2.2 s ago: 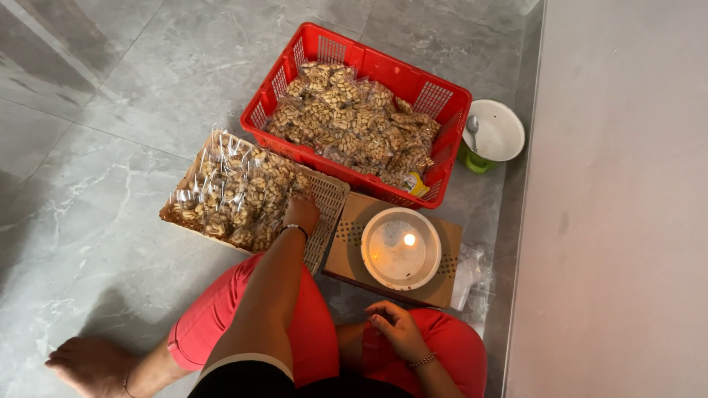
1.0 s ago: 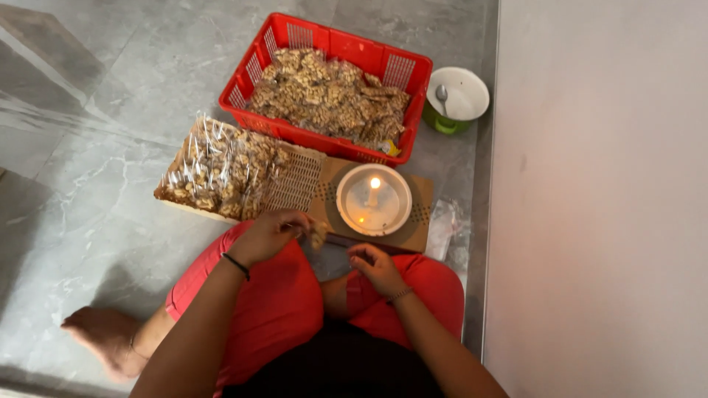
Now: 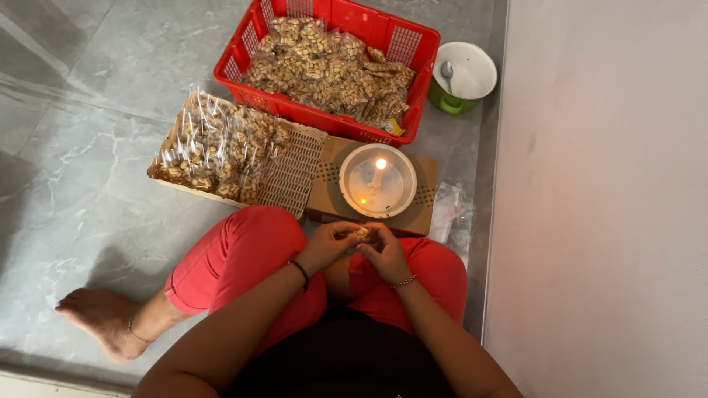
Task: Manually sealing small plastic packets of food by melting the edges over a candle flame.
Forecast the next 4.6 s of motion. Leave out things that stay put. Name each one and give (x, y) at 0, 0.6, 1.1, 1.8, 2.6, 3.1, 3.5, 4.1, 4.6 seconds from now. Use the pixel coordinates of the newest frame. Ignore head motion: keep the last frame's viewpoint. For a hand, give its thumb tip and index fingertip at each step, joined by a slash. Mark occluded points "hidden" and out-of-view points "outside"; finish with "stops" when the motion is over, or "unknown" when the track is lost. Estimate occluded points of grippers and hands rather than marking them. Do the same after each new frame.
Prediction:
small clear packet of peanut snack: (362, 234) (361, 242) (356, 244) (357, 244) (354, 241) (359, 245) (357, 244) (360, 247) (360, 249)
left hand: (366, 239)/(367, 229) (368, 248)/(368, 237) (367, 240)/(367, 237) (360, 231)/(363, 224) stops
right hand: (357, 245)/(363, 230) (365, 238)/(368, 242) (368, 236)/(371, 240) (366, 238)/(371, 239) (364, 236)/(369, 228) (369, 234)/(372, 233) (365, 234)/(368, 228) (371, 235)/(369, 228) (373, 238)/(369, 230)

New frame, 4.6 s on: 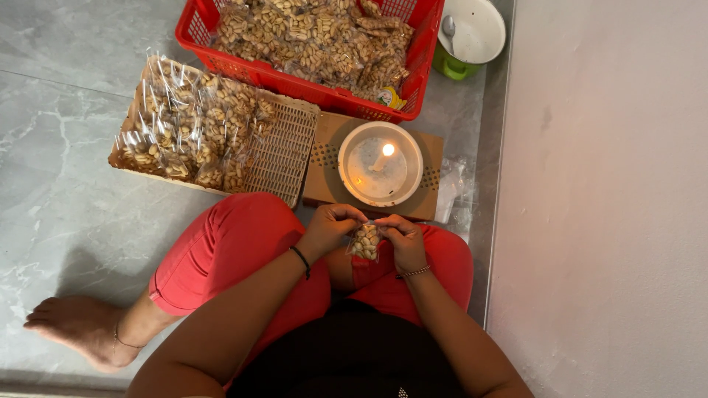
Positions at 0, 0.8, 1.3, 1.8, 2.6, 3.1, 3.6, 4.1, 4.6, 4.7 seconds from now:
small clear packet of peanut snack: (365, 242) (363, 246) (363, 241) (366, 239) (362, 228) (363, 228) (365, 223) (365, 214) (366, 186) (368, 182)
left hand: (361, 222)/(366, 218) (366, 228)/(355, 224) (366, 228)/(369, 225) (367, 225)/(370, 227) (361, 214)/(362, 217) (362, 215)/(362, 216) (358, 210)/(359, 212) (357, 202)/(356, 202) (358, 169)/(356, 171) (360, 165)/(357, 168)
right hand: (379, 230)/(375, 222) (374, 232)/(368, 232) (374, 226)/(371, 230) (376, 225)/(374, 230) (373, 219)/(372, 218) (372, 218)/(372, 219) (377, 215)/(375, 216) (373, 198)/(374, 200) (375, 168)/(376, 174) (377, 164)/(378, 171)

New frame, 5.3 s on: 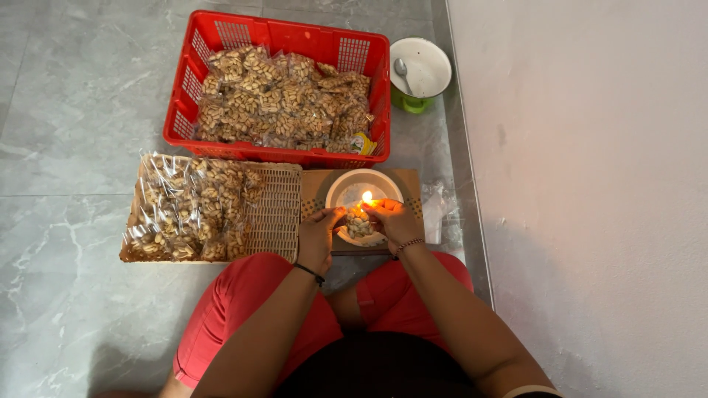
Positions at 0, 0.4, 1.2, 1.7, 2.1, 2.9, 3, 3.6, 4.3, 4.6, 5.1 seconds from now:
small clear packet of peanut snack: (358, 223) (359, 223) (367, 221) (372, 221) (377, 221) (380, 221) (375, 221) (366, 220) (357, 221) (367, 220) (346, 238)
left hand: (346, 208)/(345, 214) (348, 208)/(347, 213) (356, 206)/(354, 208) (359, 209)/(360, 207) (364, 209)/(365, 209) (369, 206)/(370, 209) (364, 207)/(365, 207) (356, 205)/(354, 206) (346, 206)/(344, 207) (353, 206)/(353, 206) (339, 220)/(339, 216)
right hand: (363, 207)/(368, 211) (366, 206)/(370, 211) (375, 204)/(378, 207) (382, 205)/(383, 206) (388, 205)/(390, 207) (390, 205)/(393, 206) (387, 204)/(389, 205) (377, 204)/(379, 205) (367, 206)/(368, 209) (377, 205)/(377, 206) (357, 223)/(359, 223)

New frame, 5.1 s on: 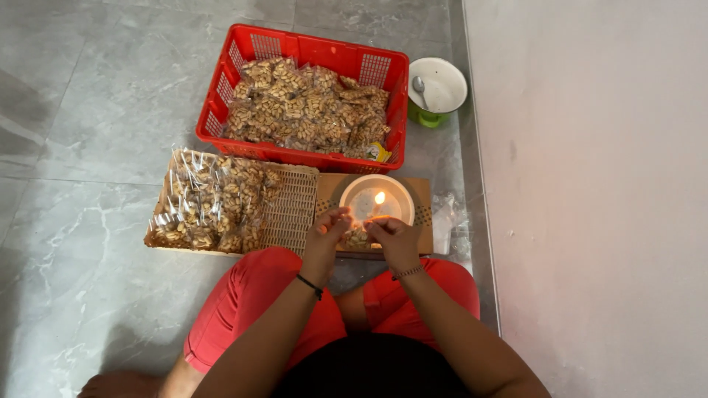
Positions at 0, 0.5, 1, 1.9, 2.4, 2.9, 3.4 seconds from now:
small clear packet of peanut snack: (355, 234) (370, 251) (371, 253) (373, 250) stops
left hand: (350, 216)/(350, 213) (369, 240)/(368, 239) (368, 252)/(360, 239) (376, 257)/(369, 239) (375, 256)/(371, 242) (378, 258)/(376, 255) (376, 257)/(378, 252)
right hand: (367, 222)/(369, 222) (374, 240)/(373, 239) (368, 262)/(376, 248) (375, 258)/(379, 251) stops

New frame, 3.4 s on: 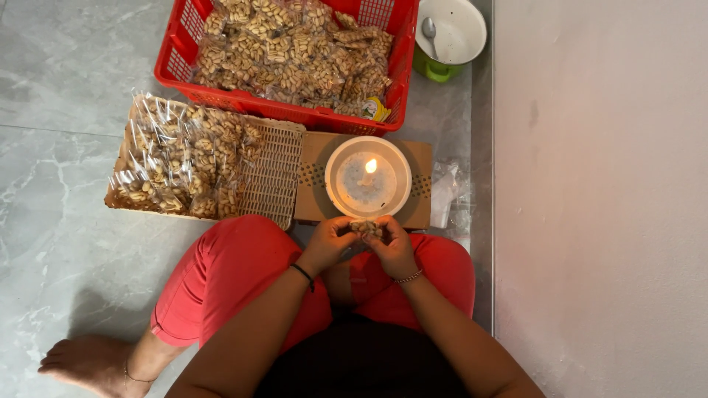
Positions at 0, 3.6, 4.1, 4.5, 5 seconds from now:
small clear packet of peanut snack: (366, 229) (335, 205) (329, 202) (337, 200) (340, 205)
left hand: (364, 234)/(367, 228) (333, 199)/(334, 193) (331, 201)/(328, 187) (333, 203)/(330, 189) (339, 210)/(334, 198)

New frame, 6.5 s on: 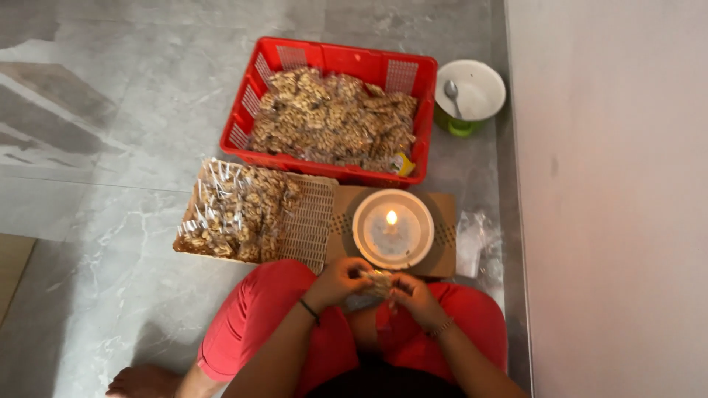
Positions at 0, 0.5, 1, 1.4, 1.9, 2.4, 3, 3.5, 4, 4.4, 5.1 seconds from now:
small clear packet of peanut snack: (377, 282) (316, 127) hidden hidden hidden hidden hidden hidden hidden hidden hidden
small clear packet of peanut snack: hidden hidden hidden hidden hidden (276, 222) (347, 283) (383, 294) (383, 304) (384, 300) (387, 306)
left hand: (371, 280)/(371, 272) (296, 134)/(276, 128) (265, 205)/(271, 205) (279, 227)/(280, 227) (275, 228)/(280, 226) (279, 221)/(281, 219) (343, 275)/(343, 275) (385, 302)/(378, 281) (390, 301)/(388, 289) (383, 285)/(382, 283) (388, 285)/(390, 282)
right hand: (388, 290)/(384, 290) (382, 300)/(375, 297) (383, 295)/(377, 293) (383, 293)/(377, 292) (382, 295)/(376, 292) (383, 293)/(377, 290) (378, 298)/(376, 283) (391, 291)/(391, 292) (394, 293)/(395, 296) (396, 291)/(398, 294) (393, 287)/(393, 286)

